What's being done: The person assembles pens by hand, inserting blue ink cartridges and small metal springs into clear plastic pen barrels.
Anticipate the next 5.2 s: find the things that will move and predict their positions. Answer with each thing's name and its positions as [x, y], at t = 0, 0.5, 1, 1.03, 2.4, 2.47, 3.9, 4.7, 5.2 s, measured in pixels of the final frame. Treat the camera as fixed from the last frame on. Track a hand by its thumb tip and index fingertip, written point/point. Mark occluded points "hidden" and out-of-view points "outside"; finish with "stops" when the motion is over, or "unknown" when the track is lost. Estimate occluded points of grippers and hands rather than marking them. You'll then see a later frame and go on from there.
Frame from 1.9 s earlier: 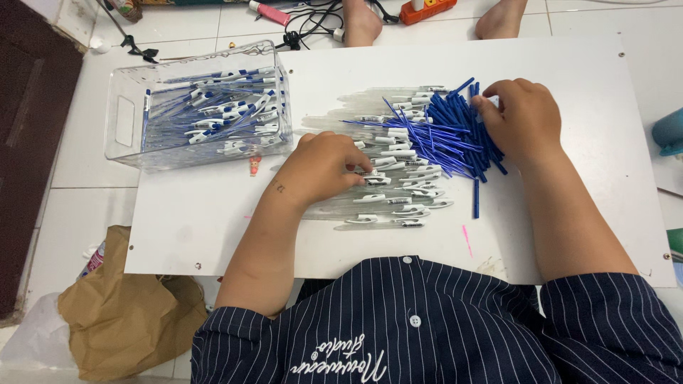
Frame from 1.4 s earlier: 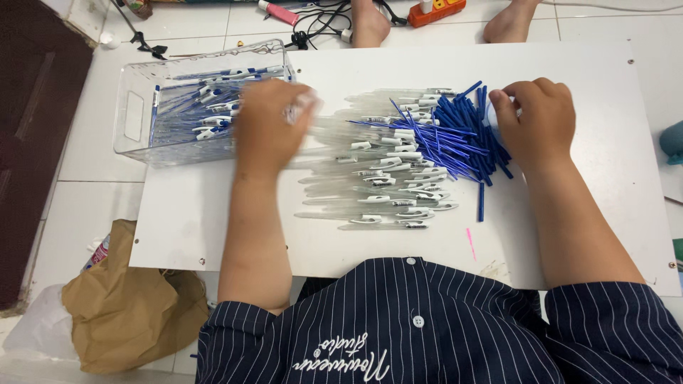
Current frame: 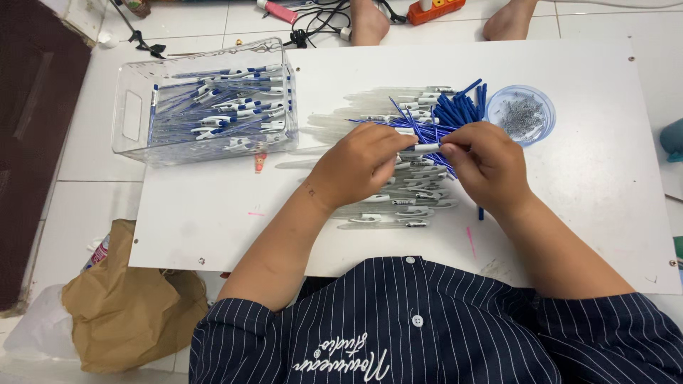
clear pen barrel with white clip: [406, 151] [413, 149] [374, 115] [374, 115] [413, 148] [413, 148] [351, 98] [398, 125] [372, 139]
short blue plastic tube: [443, 147] [451, 146] [478, 113] [473, 114] hidden hidden hidden hidden hidden
left hand: [392, 153]/[414, 141] [399, 153]/[419, 143] [354, 125]/[375, 112] [355, 124]/[374, 112] [404, 144]/[416, 148] [403, 143]/[415, 147] [340, 99]/[358, 94] [386, 126]/[405, 129] [354, 152]/[377, 142]
right hand: [445, 144]/[443, 139] [456, 131]/[456, 151] [499, 107]/[509, 135] [493, 109]/[499, 131] [441, 143]/[423, 169] [442, 144]/[424, 167] [463, 122]/[460, 120] [427, 135]/[423, 136] [506, 102]/[505, 105]

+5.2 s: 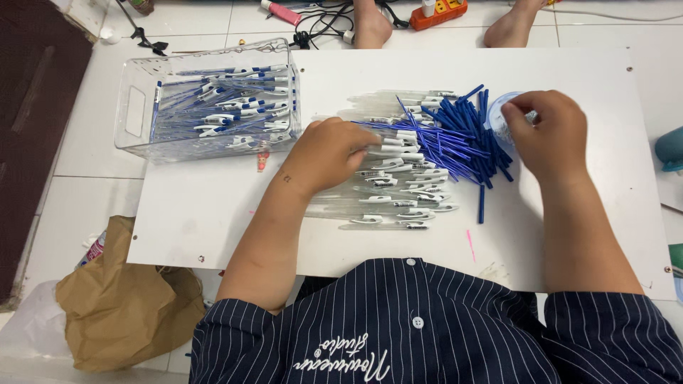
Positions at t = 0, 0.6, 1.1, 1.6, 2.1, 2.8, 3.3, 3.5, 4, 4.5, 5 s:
clear pen barrel with white clip: hidden hidden hidden [254, 88] [412, 175] [417, 148] [413, 151] [415, 151] [417, 150] [412, 147] [391, 130]
short blue plastic tube: hidden hidden hidden [288, 91] [431, 177] [455, 146] [450, 150] hidden hidden hidden [507, 99]
left hand: [357, 154]/[381, 144] [317, 101]/[313, 91] [280, 94]/[273, 129] [274, 73]/[266, 96] [418, 155]/[414, 151] [415, 152]/[418, 140] [404, 152]/[415, 145] [403, 151]/[415, 143] [412, 151]/[420, 143] [408, 148]/[413, 140] [389, 135]/[397, 124]
right hand: [509, 108]/[507, 111] [539, 97]/[541, 100] [567, 92]/[591, 128] [571, 83]/[574, 106] [428, 177]/[424, 162] [458, 143]/[453, 141] [455, 142]/[449, 152] [455, 143]/[451, 151] [459, 140]/[456, 158] [477, 127]/[469, 162] [539, 94]/[521, 119]

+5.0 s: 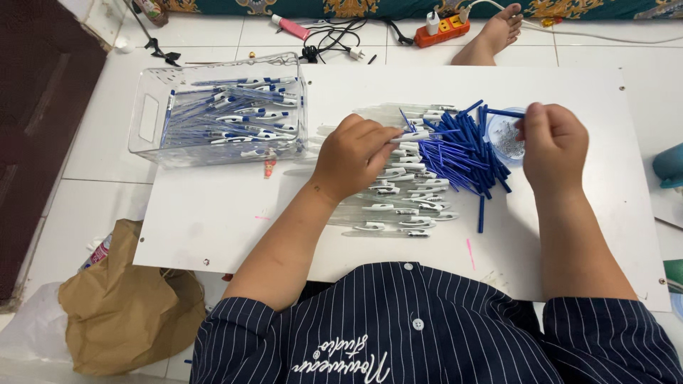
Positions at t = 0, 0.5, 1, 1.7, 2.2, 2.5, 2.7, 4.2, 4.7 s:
clear pen barrel with white clip: [395, 139] [399, 140] [399, 144] [386, 131] [368, 128] [389, 147] [413, 171] hidden hidden
thin blue ink cartridge: [399, 138] [405, 139] [451, 141] [451, 134] [446, 129] hidden hidden hidden hidden
left hand: [392, 144]/[401, 134] [396, 143]/[404, 134] [392, 146]/[405, 137] [386, 136]/[392, 125] [372, 131]/[379, 124] [391, 145]/[403, 140] [413, 174]/[424, 167] [270, 119]/[278, 135] [281, 81]/[278, 129]
right hand: [536, 108]/[519, 132] [478, 139]/[485, 151] [484, 135]/[478, 135] [488, 132]/[479, 134] [484, 129]/[477, 133] [446, 153]/[447, 130] [434, 171]/[425, 160] [532, 134]/[550, 150] [515, 118]/[536, 97]

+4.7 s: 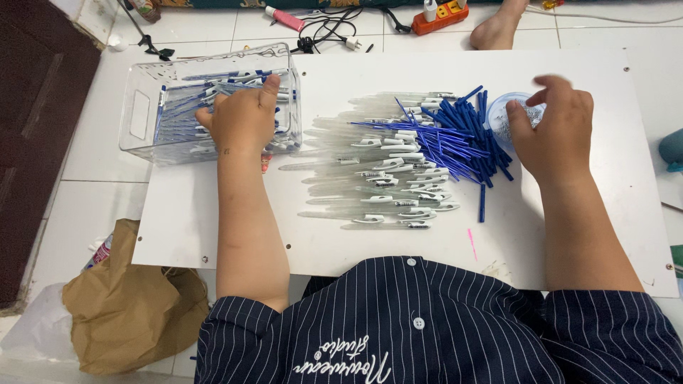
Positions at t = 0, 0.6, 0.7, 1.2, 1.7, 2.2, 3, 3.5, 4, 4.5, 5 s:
clear pen barrel with white clip: hidden [239, 61] [275, 67] [413, 147] [412, 149] [405, 143] [376, 121] [399, 139] [356, 107] [377, 121] [423, 155]
short blue plastic tube: hidden [295, 91] [331, 100] [455, 144] [451, 146] [453, 136] hidden hidden hidden hidden hidden
thin blue ink cartridge: hidden [234, 59] [268, 62] [415, 147] [414, 149] [408, 143] [381, 121] [435, 145] [453, 117] [436, 131] hidden
left hand: [273, 73]/[272, 124] [258, 86]/[252, 37] [303, 105]/[290, 46] [407, 147]/[420, 136] [403, 155]/[410, 144] [397, 144]/[402, 138] [368, 124]/[373, 117] [386, 133]/[396, 132] [353, 113]/[361, 104] [369, 123]/[378, 114] [413, 143]/[428, 146]
right hand: [514, 104]/[536, 81] [508, 110]/[555, 70] [484, 125]/[522, 80] [448, 153]/[448, 142] [456, 143]/[454, 140] [467, 132]/[462, 144] [477, 129]/[479, 122] [448, 144]/[444, 141] [490, 127]/[485, 128] [464, 141]/[462, 140] [453, 140]/[434, 148]

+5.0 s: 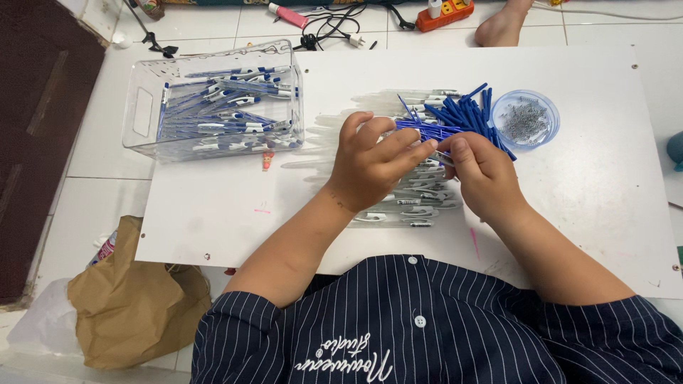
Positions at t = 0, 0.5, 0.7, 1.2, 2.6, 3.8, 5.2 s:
clear pen barrel with white clip: [427, 153] [428, 157] [428, 158] [389, 146] hidden hidden hidden
clear pen barrel with white clip: hidden hidden hidden hidden hidden [421, 157] [420, 143]
left hand: [417, 141]/[432, 144] [424, 143]/[436, 147] [424, 145]/[437, 149] [387, 153]/[397, 142] [286, 87]/[267, 142] [433, 170]/[442, 118] [406, 141]/[411, 136]
right hand: [457, 137]/[438, 146] [445, 145]/[432, 168] [440, 146]/[429, 169] [512, 112]/[508, 121] [525, 105]/[554, 140] [419, 177]/[418, 170] [478, 134]/[469, 159]

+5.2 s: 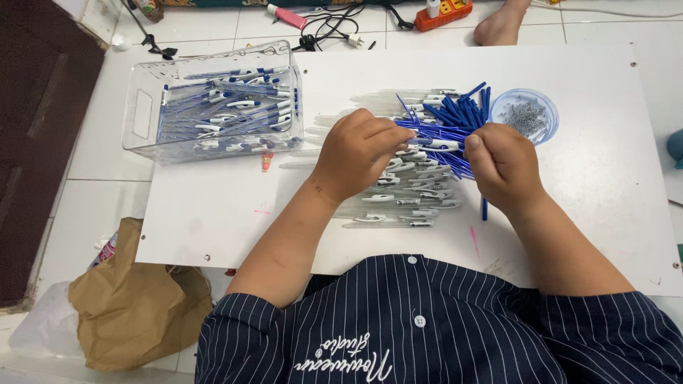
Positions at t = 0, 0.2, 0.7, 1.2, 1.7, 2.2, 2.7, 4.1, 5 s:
clear pen barrel with white clip: [418, 142] [417, 142] [379, 112] [366, 107] [370, 110] [388, 126] [360, 105] [425, 164] [389, 153]
short blue plastic tube: [462, 145] [463, 145] [492, 116] [507, 109] [494, 116] hidden hidden hidden hidden
thin blue ink cartridge: [420, 142] [421, 142] [399, 112] [386, 106] [385, 110] [408, 127] [445, 126] hidden hidden
left hand: [404, 140]/[410, 134] [404, 140]/[411, 135] [365, 118]/[372, 108] [357, 111]/[362, 107] [361, 115]/[366, 109] [377, 128]/[387, 120] [358, 110]/[365, 105] [420, 158]/[421, 161] [396, 159]/[395, 156]
right hand: [477, 133]/[467, 158] [480, 132]/[474, 166] [521, 108]/[507, 136] [537, 105]/[527, 133] [517, 112]/[518, 135] [480, 129]/[478, 133] [482, 131]/[478, 126] [435, 165]/[428, 152] [545, 113]/[539, 119]

